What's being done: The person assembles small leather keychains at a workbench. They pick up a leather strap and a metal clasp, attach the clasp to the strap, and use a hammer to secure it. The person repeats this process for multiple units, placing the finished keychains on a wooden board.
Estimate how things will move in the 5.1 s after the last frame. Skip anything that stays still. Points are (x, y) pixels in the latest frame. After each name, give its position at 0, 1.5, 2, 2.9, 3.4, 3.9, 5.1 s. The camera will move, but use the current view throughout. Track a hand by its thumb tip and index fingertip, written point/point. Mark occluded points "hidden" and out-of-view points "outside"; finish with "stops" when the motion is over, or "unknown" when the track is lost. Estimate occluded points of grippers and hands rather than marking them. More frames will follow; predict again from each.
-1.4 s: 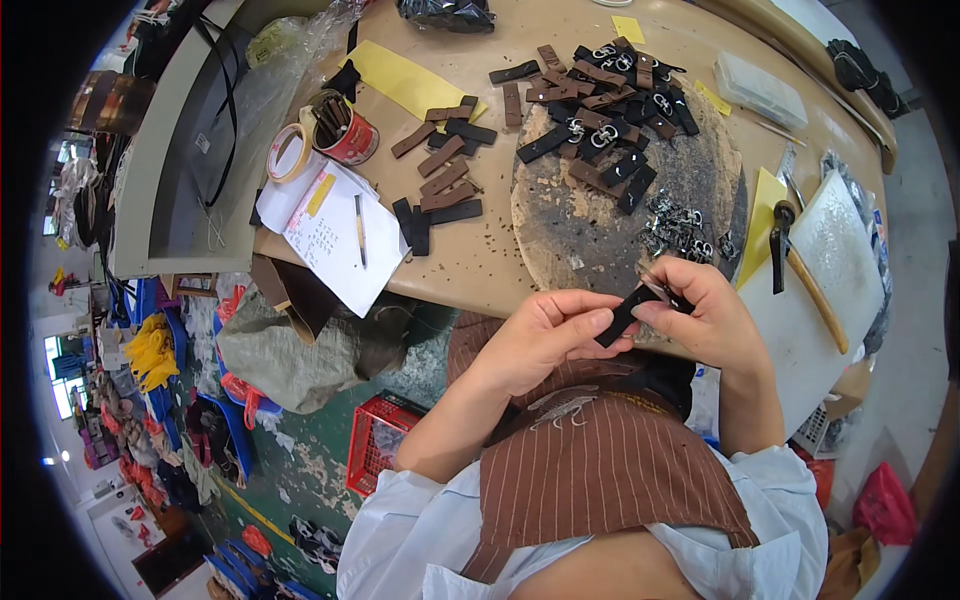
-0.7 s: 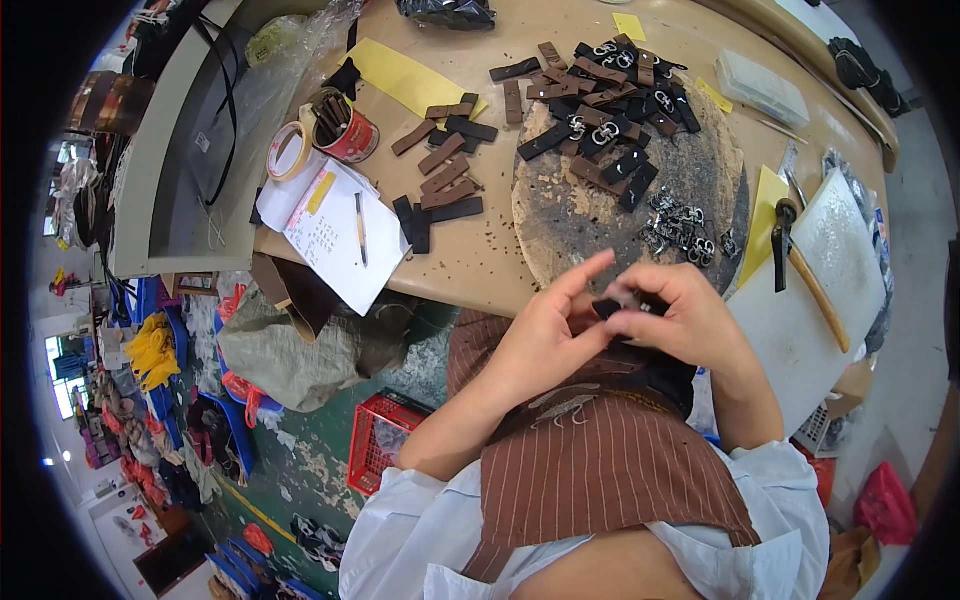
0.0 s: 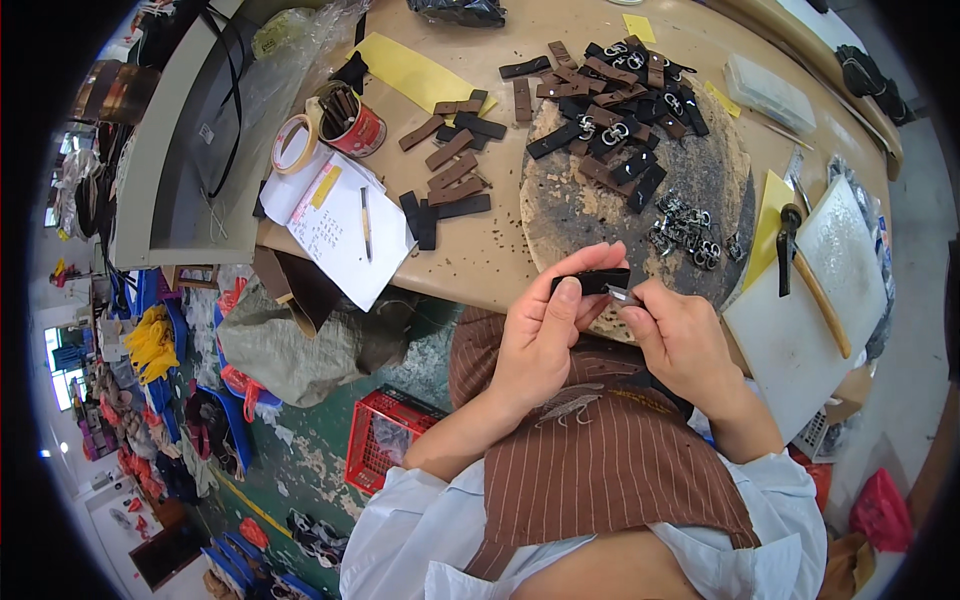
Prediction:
black leather strap: (594, 282) (622, 298) (617, 281) (545, 134) stops
small thread snips: (626, 297) (621, 320) (683, 287) hidden hidden hidden (688, 336)
wooden-handled hammer: (809, 279) (809, 279) (809, 279) (808, 274) (696, 299) (675, 276) (798, 291)
left hand: (568, 279)/(599, 246) (594, 299)/(629, 258) (587, 271)/(616, 256) (556, 255)/(548, 235) (531, 263)/(527, 243) (554, 286)/(557, 259) (619, 312)/(625, 303)
right hand: (623, 312)/(640, 308) (632, 315)/(629, 356) (657, 300)/(655, 299) (811, 282)/(818, 270) (708, 317)/(714, 296) (686, 297)/(697, 281) (640, 334)/(648, 303)

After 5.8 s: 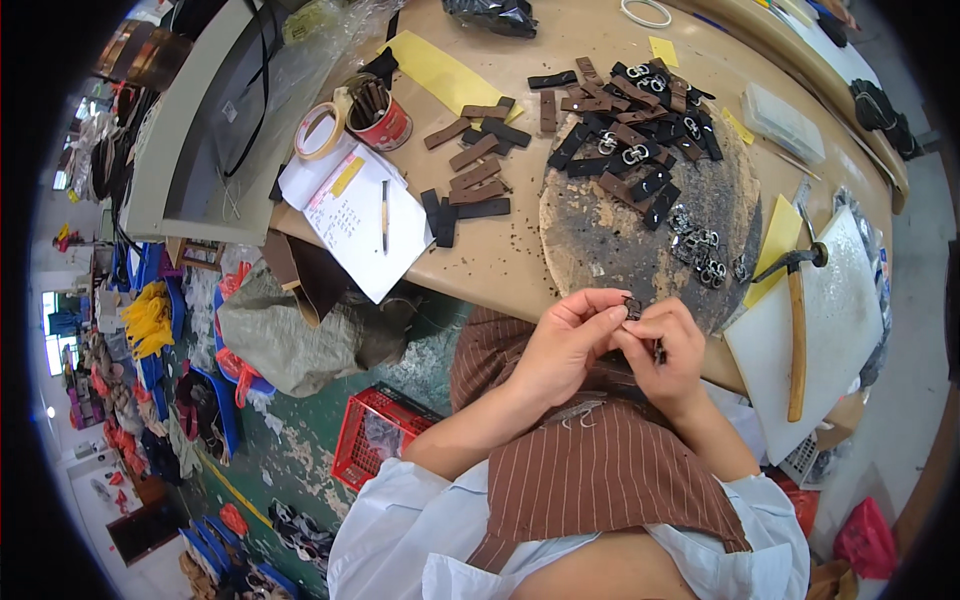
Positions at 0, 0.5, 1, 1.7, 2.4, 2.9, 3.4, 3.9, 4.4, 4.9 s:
small thread snips: (658, 349) (688, 390) (702, 329) (717, 320) (698, 318) (696, 314) (693, 312) (688, 309) (707, 309) (699, 307)
metal clasp: (631, 309) (630, 393) (653, 331) (661, 328) (641, 316) (639, 320) (632, 320) (635, 324) (642, 328) (642, 320)
black leather strap: (446, 223) (446, 223) (446, 223) (536, 240) (639, 298) (636, 305) (637, 309) (637, 309) (646, 316) (642, 309)
black leather strap: (483, 208) (483, 208) (483, 208) (516, 211) stops
left hand: (615, 315)/(622, 291) (624, 383)/(638, 335) (609, 309)/(612, 295) (535, 246)/(541, 224) (618, 324)/(630, 289) (625, 333)/(630, 296) (614, 332)/(618, 307) (626, 335)/(618, 292) (633, 341)/(627, 276) (628, 338)/(616, 280)
right hand: (624, 336)/(637, 327) (638, 407)/(644, 384) (657, 342)/(662, 310) (667, 335)/(673, 314) (648, 328)/(654, 314) (645, 329)/(654, 297) (645, 326)/(644, 299) (645, 327)/(639, 294) (660, 322)/(653, 305) (657, 308)/(652, 296)

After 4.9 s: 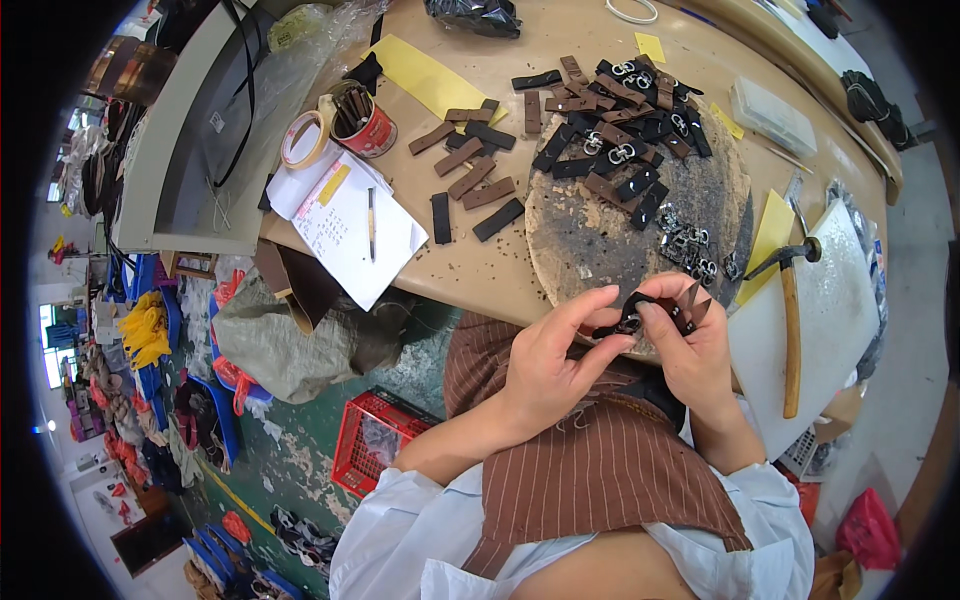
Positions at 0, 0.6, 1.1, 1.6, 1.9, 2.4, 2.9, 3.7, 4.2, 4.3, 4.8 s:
small thread snips: (689, 309) (692, 321) (699, 354) (696, 357) (692, 303) (688, 311) (685, 313) (634, 340) (618, 321) (632, 321) (641, 304)
metal clasp: (630, 322) (614, 337) (618, 329) (621, 322) (623, 317) (622, 320) (620, 321) hidden hidden hidden hidden
black leather strap: (630, 312) (617, 335) (633, 351) (640, 358) (623, 314) (621, 317) (621, 318) (609, 286) (625, 297) (633, 308) (610, 287)
left hand: (617, 341)/(602, 283) (613, 348)/(621, 324) (609, 360)/(625, 339) (617, 362)/(631, 340) (612, 336)/(614, 300) (607, 336)/(607, 315) (603, 336)/(602, 303) (583, 302)/(598, 269) (594, 315)/(611, 279) (596, 324)/(613, 288) (578, 301)/(589, 263)
right hand: (645, 311)/(641, 298) (639, 346)/(644, 322) (651, 354)/(647, 349) (647, 350)/(649, 339) (643, 319)/(646, 297) (638, 323)/(634, 304) (637, 328)/(634, 308) (628, 353)/(631, 329) (616, 338)/(625, 326) (620, 344)/(622, 356) (636, 323)/(652, 314)

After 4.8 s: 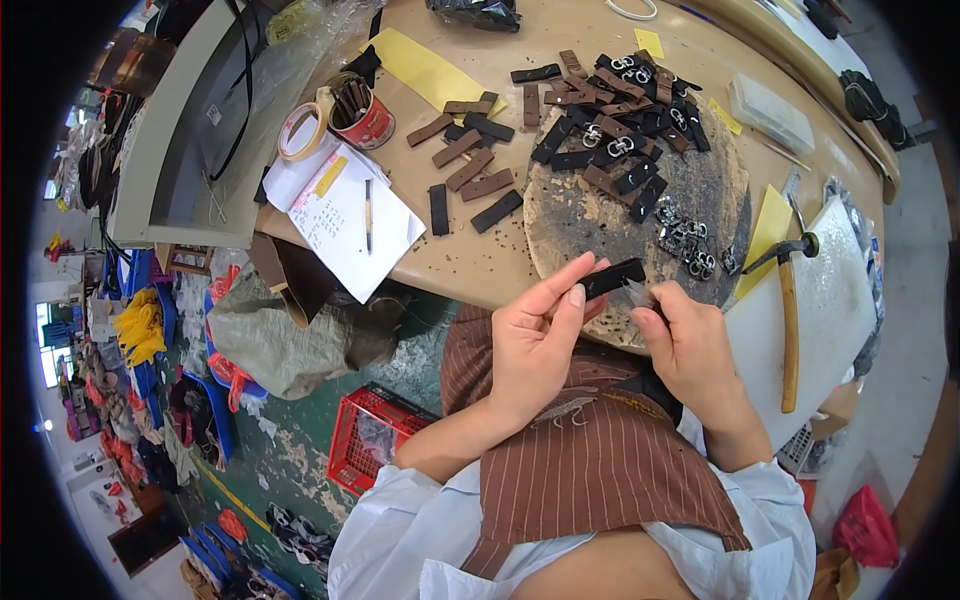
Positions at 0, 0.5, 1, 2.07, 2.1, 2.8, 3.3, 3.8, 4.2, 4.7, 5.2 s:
small thread snips: (641, 295) (660, 327) (659, 317) (705, 265) (700, 263) (679, 308) (675, 333) (675, 349) (659, 355) (701, 302) (678, 295)
black leather strap: (610, 277) (625, 299) (623, 313) (647, 195) stops
metal clasp: hidden hidden hidden (660, 257) (656, 257) (635, 290) (637, 294) (626, 364) (642, 347) (660, 325) (631, 306)
brown leather strap: (486, 184) (486, 184) (486, 184) (486, 184) (486, 184) (486, 184) (486, 184) (486, 184) (486, 184) (493, 180) (533, 226)
left hand: (578, 291)/(590, 254) (588, 309)/(605, 276) (597, 313)/(611, 284) (642, 284)/(641, 256) (641, 279)/(641, 256) (622, 292)/(627, 287) (626, 310)/(631, 290) (617, 364)/(621, 282) (608, 356)/(608, 279) (495, 194)/(490, 174) (551, 227)/(532, 228)
right hand: (636, 314)/(652, 306) (675, 310)/(667, 347) (629, 320)/(645, 326) (676, 254)/(680, 254) (671, 254)/(675, 253) (644, 306)/(645, 278) (628, 320)/(648, 313) (636, 378)/(627, 350) (618, 370)/(616, 353) (659, 321)/(659, 295) (642, 309)/(638, 283)

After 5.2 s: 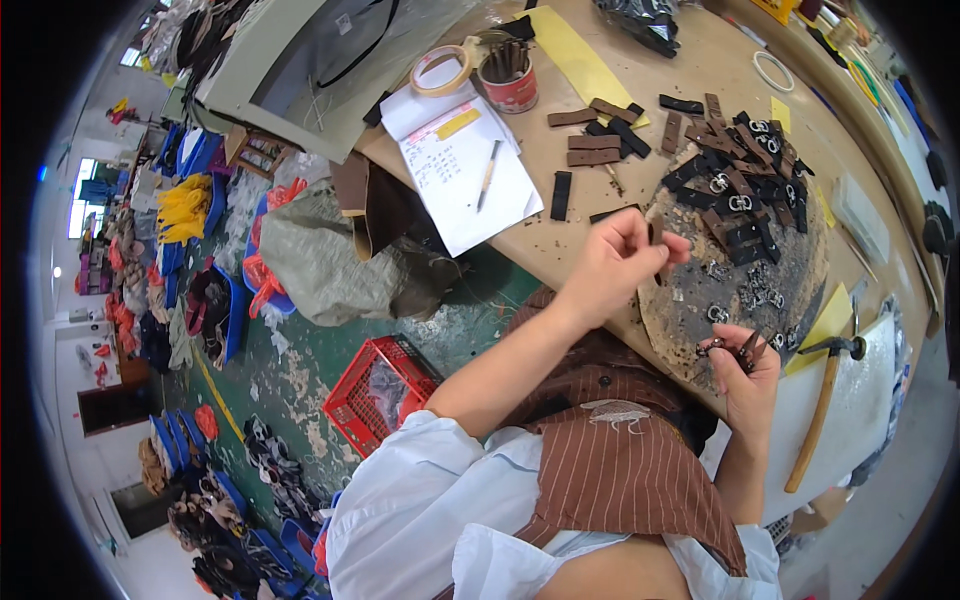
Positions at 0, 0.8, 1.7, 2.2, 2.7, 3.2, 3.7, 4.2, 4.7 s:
small thread snips: (749, 351) (756, 376) (760, 380) (745, 373) (742, 372) (755, 357) (758, 344) (751, 342) (764, 344)
metal clasp: (706, 346) (711, 362) (716, 364) (702, 350) (697, 360) (705, 360) (714, 353) (716, 350) (711, 339)
brown leather strap: (657, 244) (705, 324) (708, 334) (703, 340) (698, 347) (710, 347) (708, 345) (713, 340) (707, 336)
left hand: (669, 252)/(653, 246) (696, 328)/(706, 311) (697, 336)/(712, 313) (689, 350)/(698, 324) (684, 357)/(694, 332) (691, 373)/(712, 320) (691, 362)/(701, 299) (686, 350)/(693, 320) (690, 352)/(694, 323)
right hand: (715, 353)/(719, 328) (713, 374)/(726, 363) (720, 373)/(734, 366) (705, 362)/(718, 351) (700, 372)/(712, 357) (712, 362)/(720, 348) (734, 347)/(727, 326) (738, 338)/(725, 333) (734, 336)/(728, 323)

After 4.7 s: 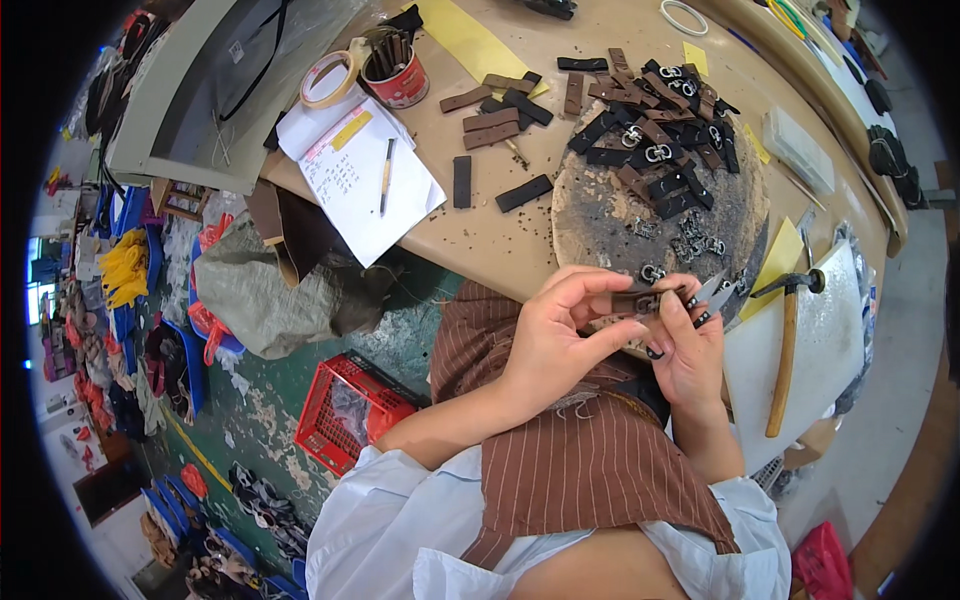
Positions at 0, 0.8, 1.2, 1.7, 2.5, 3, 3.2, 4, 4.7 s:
small thread snips: (708, 298) (698, 304) (694, 333) (654, 331) (641, 323) (658, 303) (675, 326) (679, 317) (708, 312)
brown leather strap: (641, 301) (634, 313) (645, 331) (632, 281) (640, 287) (643, 284) (646, 298) (629, 316) (645, 140)
left hand: (626, 320)/(625, 290) (625, 324)/(632, 312) (621, 322)/(639, 312) (603, 287)/(618, 256) (608, 291)/(629, 266) (612, 302)/(631, 275) (613, 307)/(634, 283) (623, 323)/(638, 302) (648, 214)/(635, 186)
right hand: (672, 296)/(663, 282) (650, 319)/(652, 304) (650, 339)/(664, 327) (657, 336)/(652, 319) (643, 334)/(644, 334) (652, 315)/(655, 326) (686, 319)/(674, 356) (654, 320)/(662, 335) (681, 310)/(672, 297)

